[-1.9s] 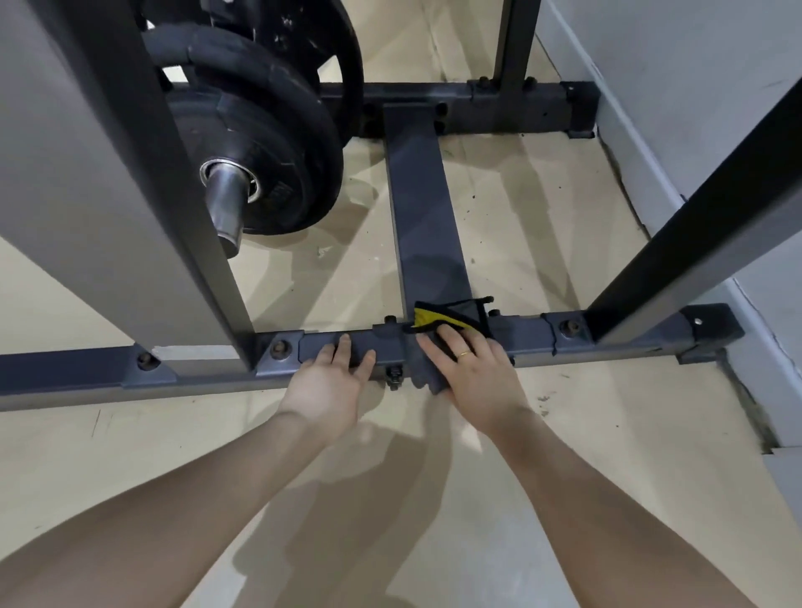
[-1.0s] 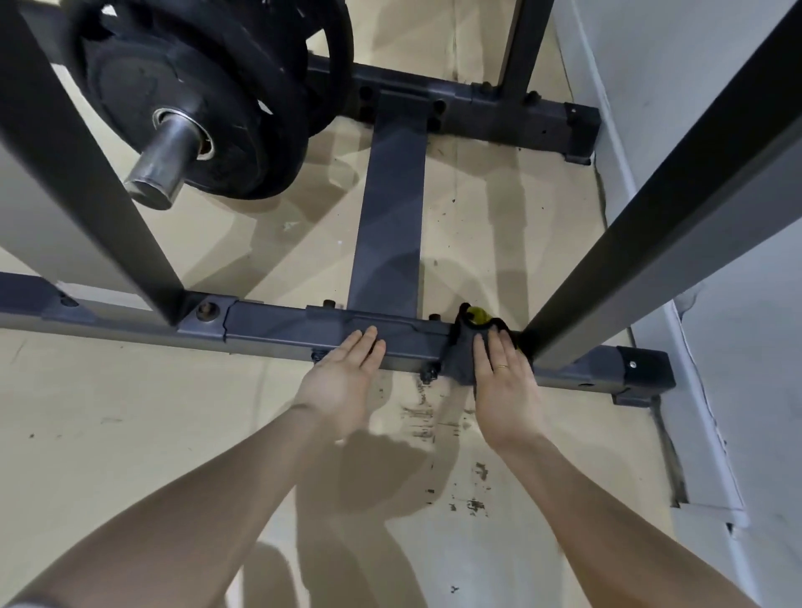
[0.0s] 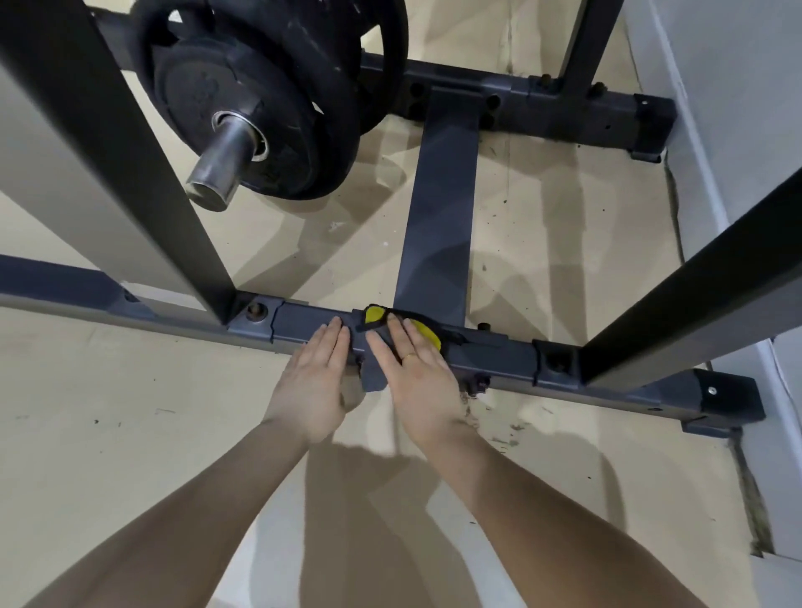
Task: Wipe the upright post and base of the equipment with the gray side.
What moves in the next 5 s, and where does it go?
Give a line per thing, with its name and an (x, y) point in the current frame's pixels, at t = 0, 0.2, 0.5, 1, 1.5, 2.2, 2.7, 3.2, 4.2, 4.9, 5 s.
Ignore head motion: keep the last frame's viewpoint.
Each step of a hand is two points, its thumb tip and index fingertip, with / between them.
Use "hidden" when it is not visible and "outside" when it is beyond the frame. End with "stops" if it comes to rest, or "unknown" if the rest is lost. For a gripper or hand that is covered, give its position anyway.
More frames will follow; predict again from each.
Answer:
gray and yellow cleaning cloth: (392, 333) (468, 350) (436, 333) (688, 436) (703, 390) (706, 380) (669, 380) (544, 436) (461, 272) (422, 275) (419, 250)
left hand: (332, 381)/(341, 313) (333, 381)/(345, 315) (334, 390)/(350, 322) (529, 412)/(556, 342) (551, 411)/(576, 348) (541, 411)/(566, 352) (525, 404)/(563, 353) (462, 373)/(516, 337) (358, 352)/(376, 299) (378, 331)/(383, 301) (377, 328)/(379, 302)
right hand: (410, 370)/(384, 340) (480, 389)/(467, 350) (417, 376)/(417, 349) (701, 427)/(707, 423) (684, 421)/(686, 372) (680, 382)/(682, 359) (658, 394)/(645, 372) (591, 426)/(567, 404) (480, 256)/(481, 235) (410, 297)/(390, 292) (404, 271)/(388, 261)

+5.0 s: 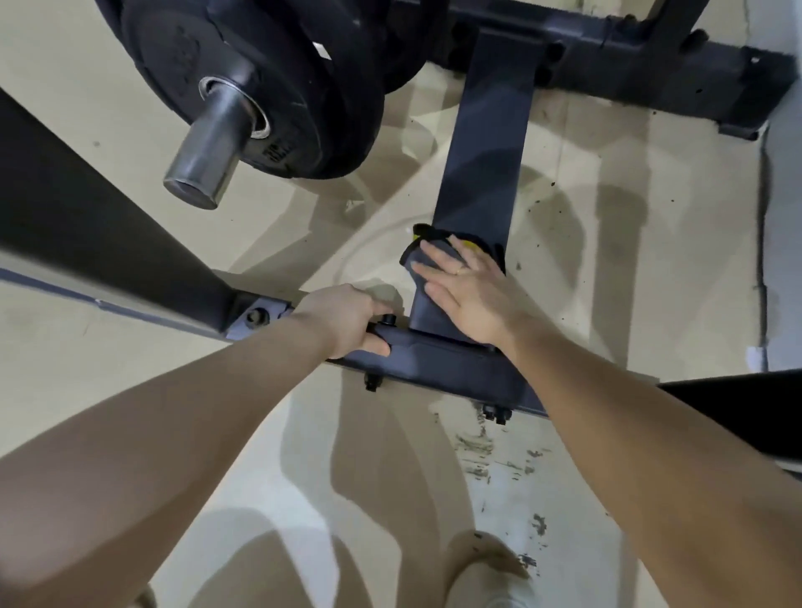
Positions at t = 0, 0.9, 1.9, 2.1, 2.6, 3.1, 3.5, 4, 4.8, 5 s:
gray and yellow cleaning cloth: (445, 251) (445, 230) (479, 237) (492, 200) (445, 217) (452, 192) (462, 139) (470, 98) (507, 43) (545, 50)
left hand: (390, 341)/(395, 307) (364, 287)/(351, 319) (423, 284)/(431, 263) (421, 287)/(432, 263) (422, 289)/(425, 278) (412, 219)/(422, 210) (452, 195)/(448, 193) (457, 203)/(453, 200) (464, 148)/(454, 131) (464, 149)/(456, 133)
right hand: (426, 277)/(408, 260) (406, 256)/(413, 281) (457, 270)/(457, 233) (465, 231)/(471, 199) (424, 263)/(418, 262) (431, 216)/(426, 227) (443, 161)/(433, 173) (452, 124)/(445, 134) (482, 64)/(482, 41) (519, 69)/(526, 54)

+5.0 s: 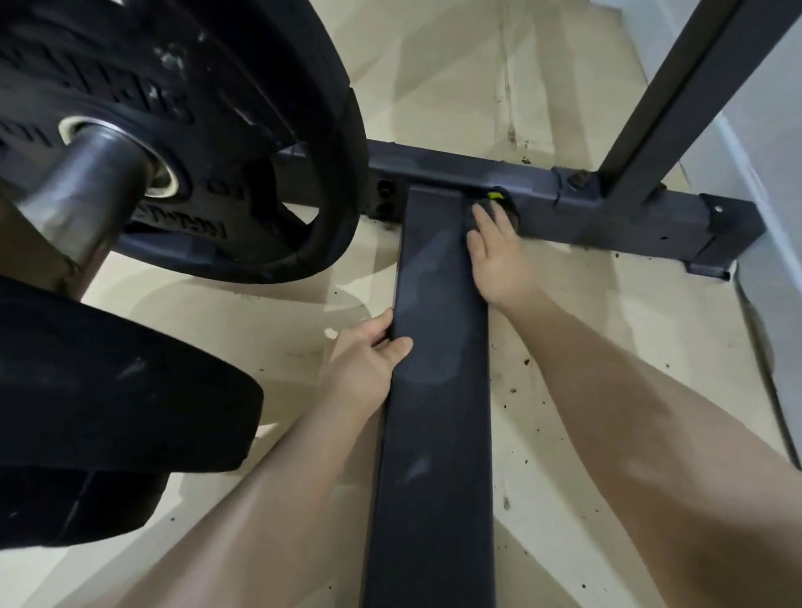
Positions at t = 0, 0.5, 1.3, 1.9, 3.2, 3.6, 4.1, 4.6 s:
gray and yellow cleaning cloth: (493, 209) (493, 274) (462, 315) (404, 422) outside outside outside outside
left hand: (409, 341)/(396, 311) (407, 334)/(401, 311) (371, 508)/(379, 451) (351, 553)/(382, 541) outside outside outside outside
right hand: (465, 232)/(469, 209) (479, 290)/(480, 266) (422, 333)/(405, 303) (364, 524)/(358, 451) outside outside outside outside

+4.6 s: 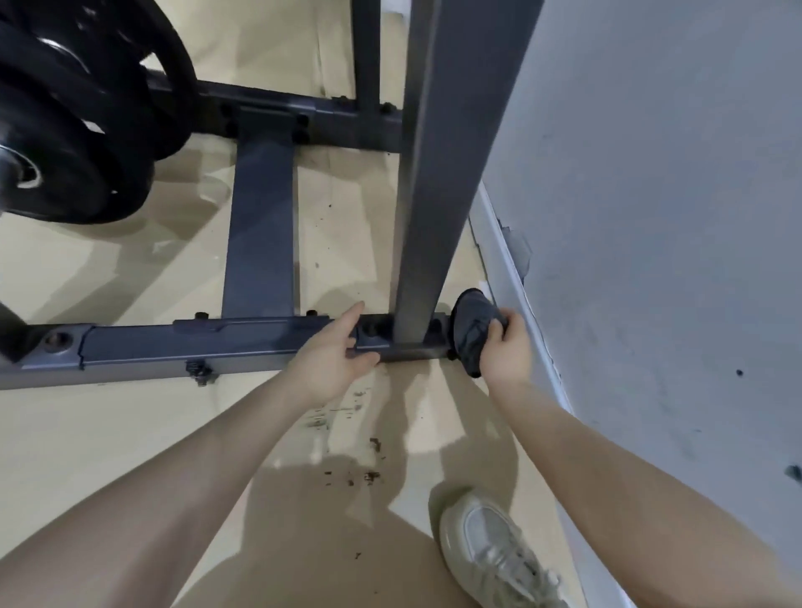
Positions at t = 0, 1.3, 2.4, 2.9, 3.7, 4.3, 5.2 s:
gray and yellow cleaning cloth: (472, 328) outside hidden hidden hidden outside outside
left hand: (378, 350)/(363, 297) outside unknown
right hand: (499, 320)/(490, 312) outside unknown

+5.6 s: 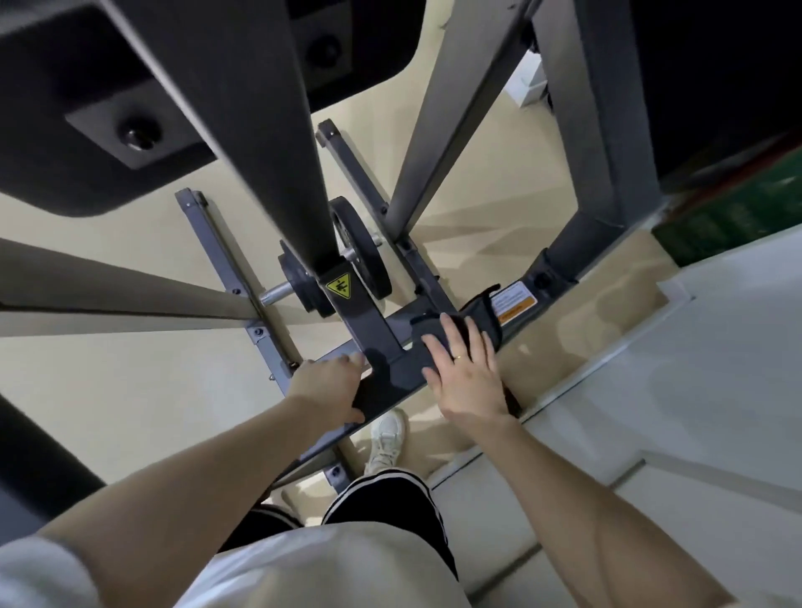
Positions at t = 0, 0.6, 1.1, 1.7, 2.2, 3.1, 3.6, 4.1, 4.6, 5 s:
gray and yellow cleaning cloth: (456, 332) (493, 323) (495, 306) (432, 335) (419, 356) (314, 412) (341, 388) (371, 396) (374, 396) (414, 364)
left hand: (368, 407)/(354, 367) (417, 377)/(419, 332) (419, 376)/(417, 334) (373, 411)/(360, 344) (325, 422)/(339, 381) (162, 504)/(162, 465) (179, 484)/(191, 453) (302, 392)/(314, 376) (321, 393)/(355, 382) (366, 352)/(383, 343)
right hand: (429, 368)/(432, 350) (484, 346)/(473, 321) (477, 348)/(459, 303) (408, 376)/(404, 331) (403, 393)/(394, 346) (299, 417)/(300, 391) (321, 404)/(328, 381) (338, 404)/(390, 385) (338, 406)/(392, 381) (377, 378)/(425, 354)

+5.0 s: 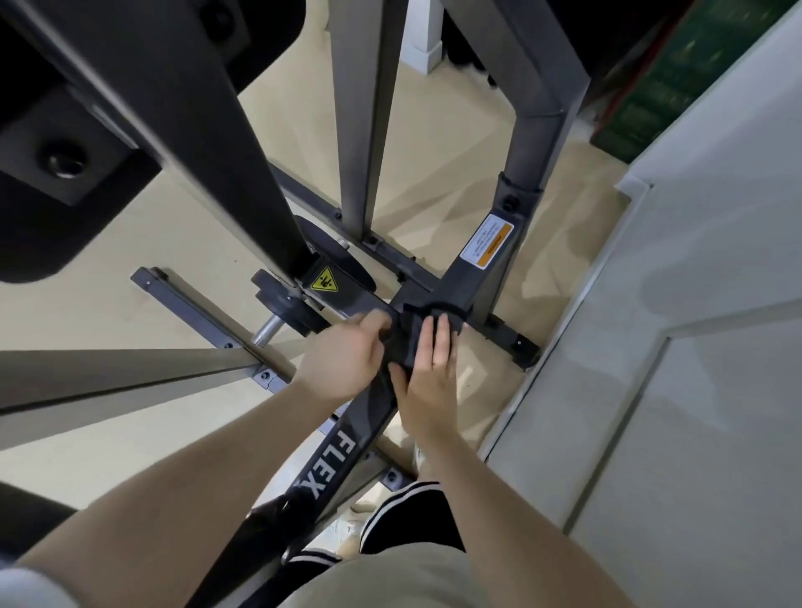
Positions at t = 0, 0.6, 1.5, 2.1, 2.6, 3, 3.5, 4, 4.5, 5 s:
gray and yellow cleaning cloth: (424, 330) (475, 262) (474, 241) (341, 276) (331, 281) (339, 284) (331, 284) (373, 340) (342, 413) (358, 391)
left hand: (374, 332)/(386, 319) (409, 349)/(411, 303) (406, 343)/(403, 297) (310, 322)/(327, 269) (287, 333)/(311, 281) (271, 371)/(283, 328) (351, 414)/(348, 394) (279, 426)/(284, 433) (174, 544)/(136, 570) (239, 493)/(230, 509)
right hand: (395, 356)/(430, 316) (452, 283)/(477, 246) (445, 265)/(451, 253) (332, 283)/(341, 247) (332, 316)/(341, 269) (360, 336)/(335, 328) (350, 326)/(343, 324) (345, 376)/(358, 373) (314, 440)/(317, 428) (342, 419)/(338, 392)

